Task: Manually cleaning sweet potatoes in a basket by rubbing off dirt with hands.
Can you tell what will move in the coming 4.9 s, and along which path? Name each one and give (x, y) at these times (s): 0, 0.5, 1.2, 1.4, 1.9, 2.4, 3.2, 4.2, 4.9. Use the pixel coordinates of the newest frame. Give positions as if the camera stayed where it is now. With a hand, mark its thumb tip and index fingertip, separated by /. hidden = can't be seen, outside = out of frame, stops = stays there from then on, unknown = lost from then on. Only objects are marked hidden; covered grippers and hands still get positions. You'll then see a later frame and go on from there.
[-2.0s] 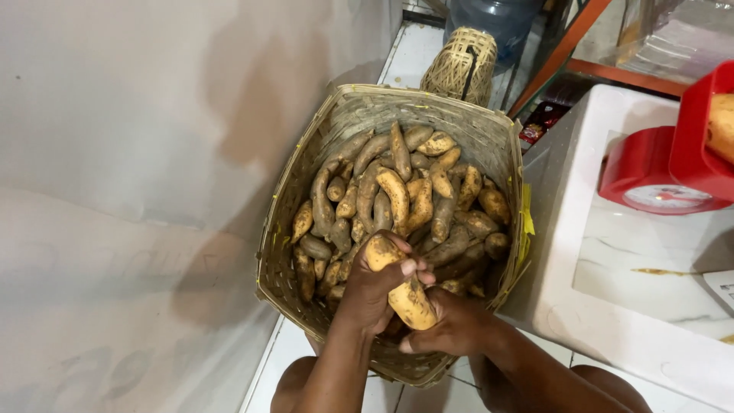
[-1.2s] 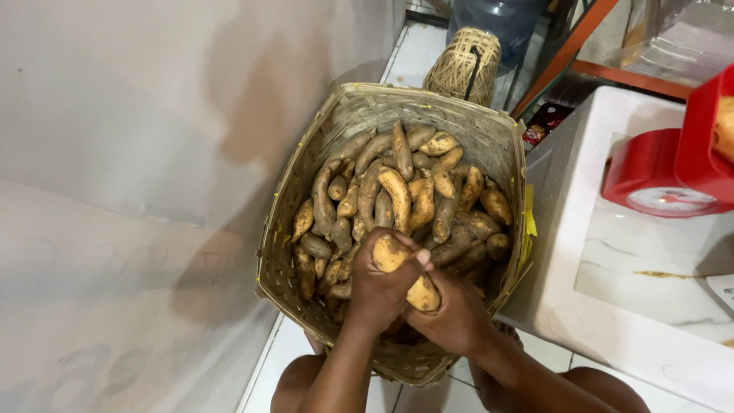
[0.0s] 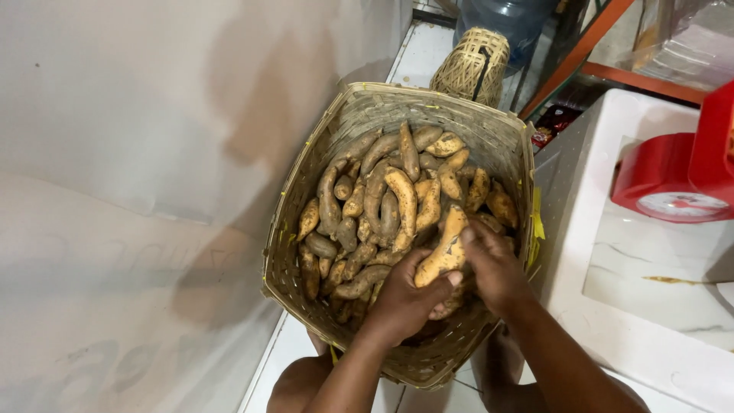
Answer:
long yellow-orange sweet potato: (444, 250) (453, 270) (431, 266) (427, 267) (433, 271) (432, 270) (433, 270) (420, 269) (440, 278)
left hand: (455, 273)/(451, 260) (443, 272)/(462, 275) (417, 259)/(445, 273) (412, 257)/(444, 268) (418, 260)/(452, 278) (418, 260)/(453, 280) (418, 262)/(454, 280) (407, 258)/(433, 270) (444, 274)/(450, 273)
right hand: (457, 237)/(440, 230) (455, 229)/(437, 241) (476, 210)/(458, 218) (467, 214)/(454, 221) (462, 217)/(452, 221) (458, 218)/(449, 228) (456, 219)/(447, 225) (443, 235)/(429, 225) (448, 226)/(428, 247)

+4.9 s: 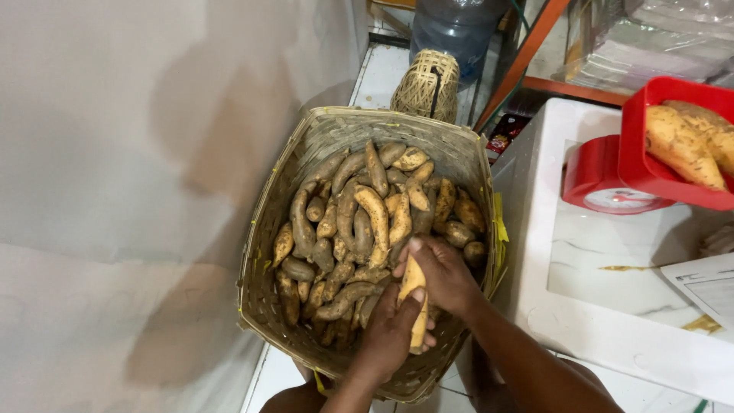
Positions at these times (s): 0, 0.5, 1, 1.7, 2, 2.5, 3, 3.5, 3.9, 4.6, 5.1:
long yellow-orange sweet potato: (414, 294) (411, 284) (404, 278) (403, 276) (399, 279) (403, 279) (390, 283) (394, 287) stops
left hand: (416, 290)/(424, 288) (412, 285)/(413, 283) (410, 283)/(403, 279) (418, 289)/(402, 280) (393, 274)/(409, 268) (401, 278)/(409, 260) (368, 267)/(409, 273) (373, 271)/(411, 277) (382, 272)/(406, 265) (383, 274)/(395, 261) (382, 275)/(397, 264)
right hand: (416, 242)/(400, 264) (422, 235)/(398, 248) (412, 243)/(395, 251) (406, 247)/(387, 260) (403, 246)/(383, 259) (415, 240)/(387, 260) (407, 247)/(397, 250) (409, 247)/(403, 249) (412, 245)/(409, 248) (412, 245)/(414, 254) (423, 236)/(411, 240)

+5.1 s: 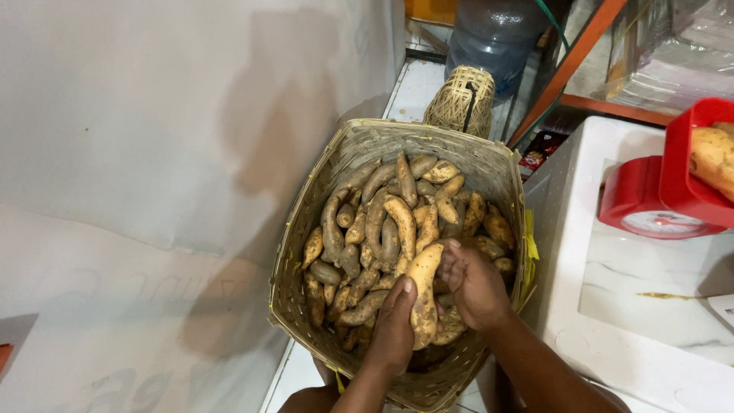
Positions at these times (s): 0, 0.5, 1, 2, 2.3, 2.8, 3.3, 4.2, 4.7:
left hand: (407, 281)/(422, 272) (394, 275)/(435, 287) (395, 276)/(438, 290) (394, 275)/(437, 292) (392, 275)/(434, 289) (413, 284)/(428, 268) (410, 283)/(421, 269) (401, 281)/(430, 273) (409, 285)/(413, 272)
right hand: (449, 245)/(437, 249) (433, 258)/(425, 251) (443, 251)/(431, 247) (445, 250)/(436, 230) (444, 252)/(436, 230) (441, 245)/(420, 254) (443, 252)/(416, 245) (444, 246)/(439, 253) (441, 249)/(440, 244)

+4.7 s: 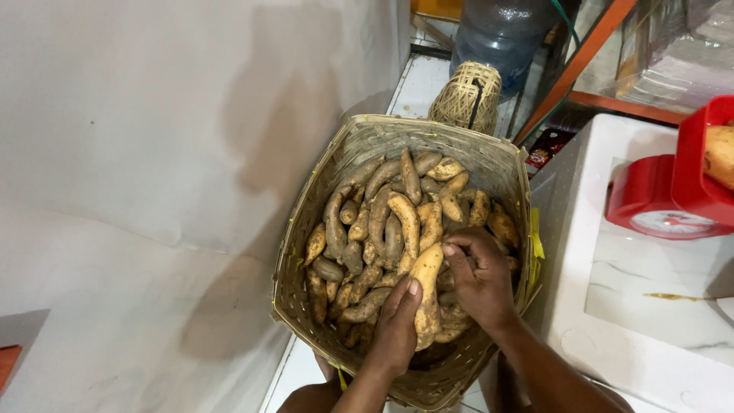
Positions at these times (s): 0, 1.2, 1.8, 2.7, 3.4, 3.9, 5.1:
long yellow-orange sweet potato: (425, 294) (431, 290) (441, 280) (430, 278) (428, 280) stops
left hand: (414, 283)/(417, 269) (437, 290)/(441, 267) (459, 303)/(448, 285) (442, 299)/(425, 273) (431, 299)/(416, 270) (436, 299)/(419, 273) (412, 274)/(432, 270)
right hand: (447, 247)/(447, 242) (447, 248)/(417, 264) (451, 241)/(425, 263) (450, 240)/(425, 247) (443, 251)/(433, 240) (439, 251)/(429, 243) (433, 257)/(431, 238)

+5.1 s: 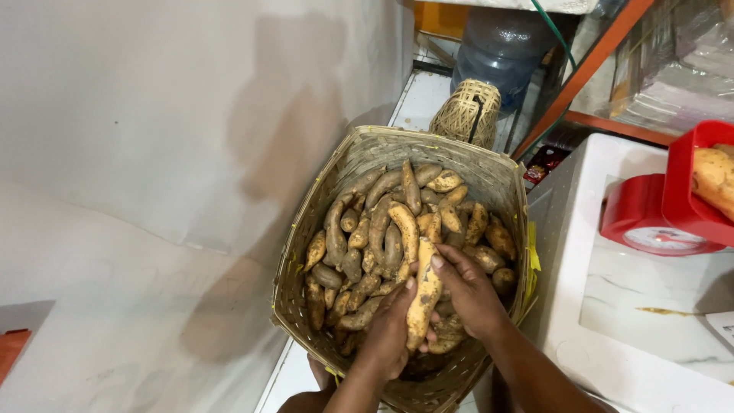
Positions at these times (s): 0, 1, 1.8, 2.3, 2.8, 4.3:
long yellow-orange sweet potato: (424, 294) (438, 297) (439, 290) (446, 295) (417, 285) (441, 304)
left hand: (411, 281)/(430, 278) (417, 285)/(451, 304) (435, 293)/(440, 285) (427, 291)/(446, 297) (398, 278)/(435, 289) (421, 290)/(454, 318)
right hand: (432, 266)/(430, 247) (443, 260)/(415, 272) (452, 245)/(422, 269) (492, 228)/(446, 249) (444, 257)/(432, 253) (442, 262)/(426, 269)

